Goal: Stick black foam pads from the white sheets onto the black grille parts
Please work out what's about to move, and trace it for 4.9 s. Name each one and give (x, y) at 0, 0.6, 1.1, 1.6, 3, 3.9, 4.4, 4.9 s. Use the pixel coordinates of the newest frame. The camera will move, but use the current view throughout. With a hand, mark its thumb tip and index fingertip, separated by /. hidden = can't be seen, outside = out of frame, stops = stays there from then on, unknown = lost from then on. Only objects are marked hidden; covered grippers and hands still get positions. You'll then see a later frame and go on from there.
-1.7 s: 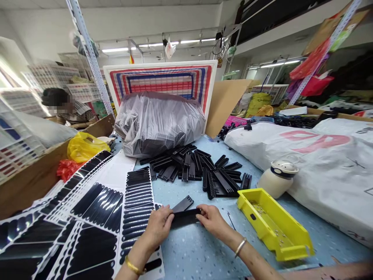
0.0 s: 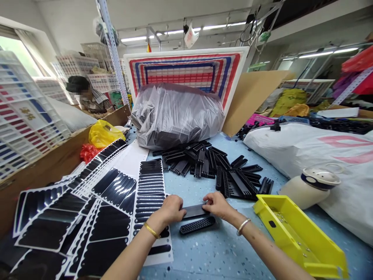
black grille part: (197, 226) (201, 225) (204, 230) hidden (202, 229) stops
black grille part: (195, 212) (200, 218) (204, 224) hidden (200, 221) stops
black grille part: hidden hidden (230, 187) (224, 194) (199, 214) stops
black grille part: hidden hidden hidden hidden (193, 181) (193, 181) (193, 181) (200, 185)
left hand: (184, 211)/(182, 213) (184, 236)/(186, 220) (180, 224)/(187, 223) unknown
right hand: (200, 202)/(200, 199) (210, 211)/(209, 213) (223, 178)/(227, 177) (222, 200)/(223, 195) (202, 198)/(203, 198) (210, 208)/(210, 216) (207, 201)/(210, 208) (198, 188)/(201, 189)

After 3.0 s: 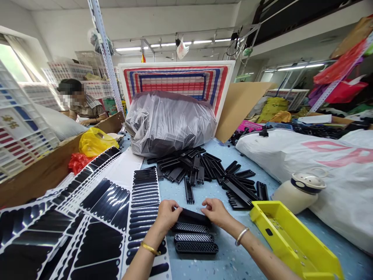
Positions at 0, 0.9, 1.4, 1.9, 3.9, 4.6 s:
black grille part: (189, 190) (189, 190) (189, 190) (196, 194) (196, 251) (196, 248)
left hand: (179, 209)/(182, 211) (175, 219)/(177, 211) (182, 221)/(178, 212) (200, 257)/(193, 221) unknown
right hand: (198, 208)/(200, 208) (207, 219)/(207, 227) (204, 211)/(207, 219) (194, 197)/(197, 198) (215, 260)/(206, 252) (217, 240)/(213, 229)

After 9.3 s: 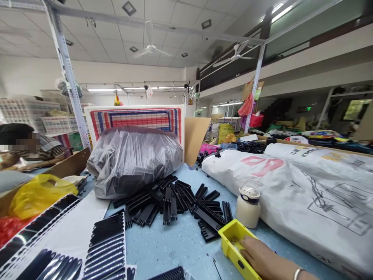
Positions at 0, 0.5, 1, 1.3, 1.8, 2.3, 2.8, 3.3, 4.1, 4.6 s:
yellow plastic bin: hidden (246, 254) (243, 264) (241, 267) (235, 258) (236, 261) (239, 263) (240, 265) (247, 259) (253, 257)
handful of small metal washers: hidden hidden hidden hidden hidden hidden hidden (229, 250) (219, 238) outside

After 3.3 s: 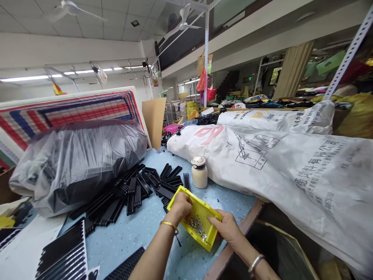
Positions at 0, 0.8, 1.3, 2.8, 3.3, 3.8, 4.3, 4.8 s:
yellow plastic bin: (195, 217) (200, 211) (206, 207) stops
handful of small metal washers: (186, 210) (169, 208) outside outside stops
left hand: (197, 202)/(195, 201) (172, 205)/(170, 206) outside (114, 261)/(127, 251) (117, 262)/(131, 254) (117, 261)/(124, 261) outside outside/(114, 277)
right hand: (209, 216)/(207, 217) (208, 218)/(215, 223) unknown

